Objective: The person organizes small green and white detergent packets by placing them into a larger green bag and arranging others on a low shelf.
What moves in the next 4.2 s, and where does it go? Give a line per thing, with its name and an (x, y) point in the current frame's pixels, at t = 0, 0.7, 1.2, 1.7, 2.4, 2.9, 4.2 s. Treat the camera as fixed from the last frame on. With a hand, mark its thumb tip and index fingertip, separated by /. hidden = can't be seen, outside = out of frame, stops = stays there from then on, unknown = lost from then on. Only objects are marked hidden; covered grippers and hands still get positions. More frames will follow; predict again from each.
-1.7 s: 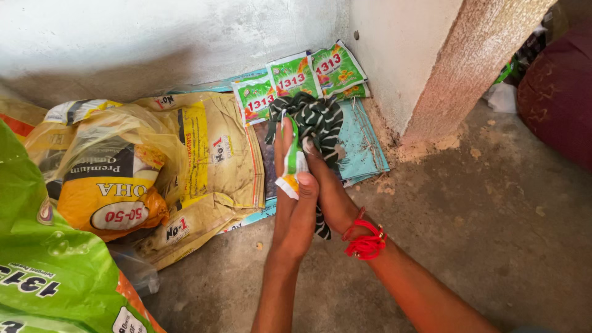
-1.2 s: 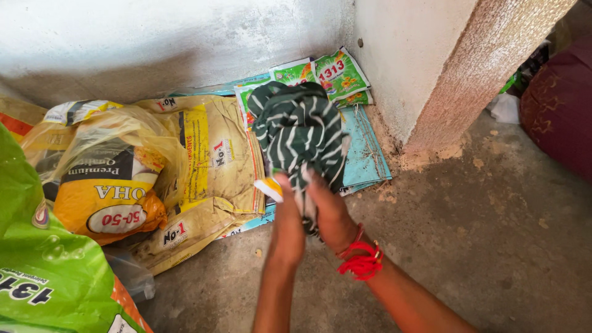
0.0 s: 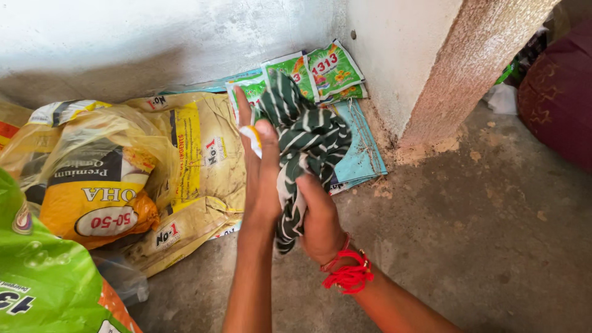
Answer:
dark green striped cloth: (305, 143) (299, 165) (371, 237) (349, 266) stops
small green detergent packet: (253, 139) (227, 134) (283, 173) (306, 159) (304, 182) (254, 95) hidden
large green detergent bag: (46, 277) (46, 277) (46, 277) (46, 277) (46, 277) (46, 277) outside
left hand: (263, 120)/(235, 88) (223, 116)/(215, 98) (223, 141)/(256, 116) (252, 131)/(269, 132) (285, 160)/(292, 167) (259, 102)/(230, 82) outside
right hand: (308, 177)/(290, 163) (292, 162)/(283, 150) (353, 192)/(359, 164) (324, 164)/(320, 142) (314, 154)/(321, 149) (277, 98)/(280, 88) outside

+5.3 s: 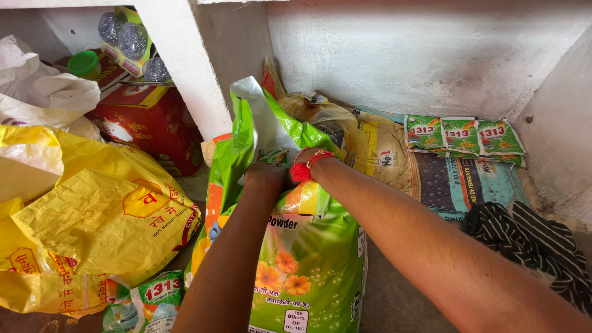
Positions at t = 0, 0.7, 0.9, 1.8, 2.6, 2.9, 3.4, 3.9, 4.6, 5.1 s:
dark green striped cloth: (527, 242) (527, 242) (527, 242) (527, 242) (527, 242) (545, 244) (529, 250) outside (561, 205) (586, 256)
small green detergent packet: hidden hidden (352, 53) (512, 202) (460, 209) (459, 211) (509, 226) (569, 245) (550, 227) (534, 231)
large green detergent bag: (287, 222) (287, 217) (291, 196) stops
left hand: (289, 185)/(280, 182) (285, 115)/(276, 116) (349, 71)/(314, 21) (513, 208)/(500, 204) (454, 208)/(452, 201) (434, 205)/(447, 195) (540, 220)/(522, 198) outside/(574, 226) (578, 253)/(551, 212) (554, 256)/(543, 221)
right hand: (303, 189)/(307, 179) (300, 128)/(298, 119) (360, 51)/(353, 36) (524, 196)/(524, 178) (504, 236)/(526, 204) (534, 246)/(532, 228) (517, 255)/(482, 240) outside/(581, 227) (585, 251)/(550, 209) (550, 238)/(508, 218)

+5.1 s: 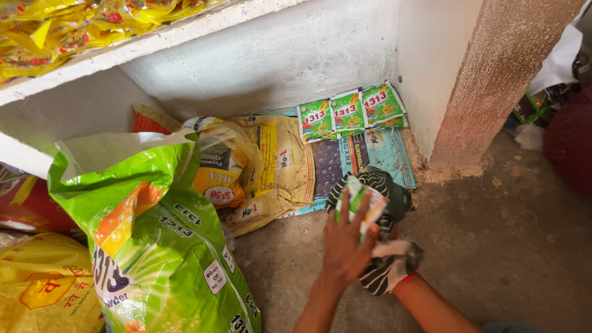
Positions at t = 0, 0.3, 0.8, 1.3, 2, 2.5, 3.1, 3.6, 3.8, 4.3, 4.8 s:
dark green striped cloth: (381, 227) (379, 242) (359, 214) (371, 250) (370, 227) (342, 225) (358, 233) (355, 251) (372, 230) (349, 226) (341, 211)
small green detergent packet: (363, 205) (360, 192) (392, 227) (330, 207) (318, 230) (308, 198) (335, 188) (341, 187) (341, 181) (327, 165) (351, 202)
left hand: (377, 225)/(370, 193) (380, 201)/(372, 175) (419, 247)/(411, 216) (356, 199)/(350, 181) (314, 226)/(316, 217) (314, 203)/(316, 189) (355, 205)/(343, 179) (359, 197)/(360, 173) (357, 197)/(357, 172) (332, 178)/(330, 157) (369, 225)/(375, 196)
right hand: (381, 205)/(353, 195) (379, 210)/(350, 200) (371, 220)/(342, 212) (352, 240)/(329, 239) (375, 225)/(351, 215) (336, 225)/(328, 218) (379, 198)/(341, 190) (380, 197)/(349, 187) (388, 188)/(356, 180) (368, 191)/(340, 185) (377, 206)/(362, 184)

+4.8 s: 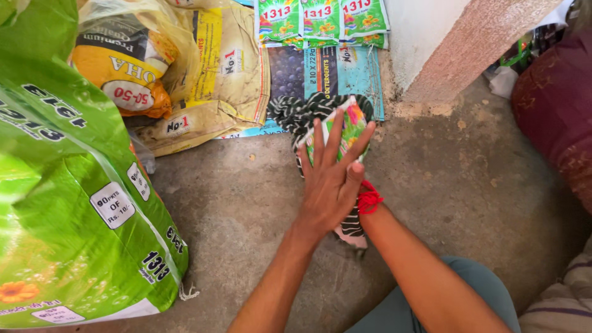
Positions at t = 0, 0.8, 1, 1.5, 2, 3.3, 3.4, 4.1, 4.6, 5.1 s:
dark green striped cloth: (319, 143) (325, 188) (316, 159) (377, 192) (370, 172) stops
small green detergent packet: (339, 132) (315, 108) (292, 117) (286, 149) (339, 152) (326, 139) (331, 123) (346, 67) (350, 1) outside
left hand: (362, 165)/(370, 128) (331, 128)/(329, 96) (292, 130)/(289, 99) (239, 126)/(265, 102) (333, 154)/(334, 166) (307, 113)/(316, 111) (307, 106)/(315, 108) (320, 63)/(325, 69) (349, 17)/(339, 12) (344, 17)/(330, 2)
right hand: (363, 142)/(345, 112) (342, 136)/(315, 115) (348, 123)/(312, 113) (370, 156)/(390, 136) (349, 101)/(326, 130) (349, 107)/(344, 111) (352, 107)/(347, 108) (359, 56)/(367, 22) (356, 0)/outside (345, 14)/outside

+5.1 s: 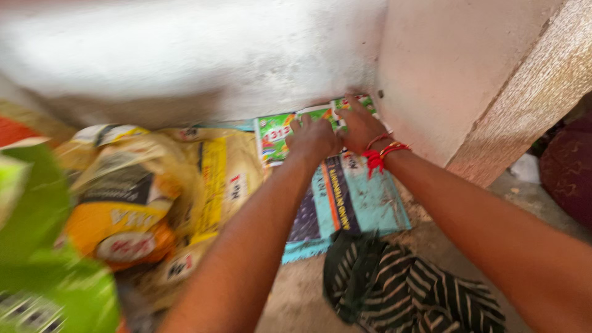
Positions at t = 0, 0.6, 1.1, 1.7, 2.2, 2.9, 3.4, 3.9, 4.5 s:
small green detergent packet: (352, 113) (364, 122) stops
small green detergent packet: hidden hidden hidden hidden outside (359, 216) (379, 243) (360, 270) (331, 266)
large green detergent bag: (42, 259) outside outside outside outside stops
left hand: (342, 141)/(326, 129) outside (28, 284)/(31, 279) (16, 292)/(20, 274) outside (354, 240)/(343, 221) (367, 256)/(361, 238) (362, 274)/(347, 257) (301, 262)/(310, 260)
right hand: (341, 135)/(339, 117) outside (51, 296)/(55, 268) (10, 307)/(4, 285) outside (370, 202)/(366, 200) (413, 233)/(395, 223) (377, 246)/(371, 245) (361, 272)/(343, 262)

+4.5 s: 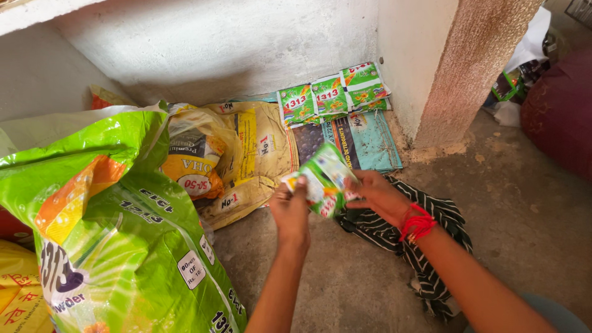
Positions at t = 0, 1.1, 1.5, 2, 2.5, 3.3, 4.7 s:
dark green striped cloth: (412, 236) (412, 236) (412, 236) (396, 231) (336, 221) (367, 215) (370, 217)
small green detergent packet: (324, 181) (340, 202) (333, 202) (302, 213) (317, 235) hidden (343, 176)
left hand: (303, 177)/(309, 177) (333, 201)/(324, 187) (324, 184)/(334, 179) (262, 193)/(303, 181) (281, 189)/(325, 174) (348, 145)/(344, 126) (299, 170)/(299, 168)
right hand: (344, 183)/(334, 181) (338, 186)/(339, 178) (348, 163)/(351, 168) (372, 240)/(376, 210) (339, 208)/(342, 185) (386, 182)/(359, 174) (368, 180)/(370, 171)

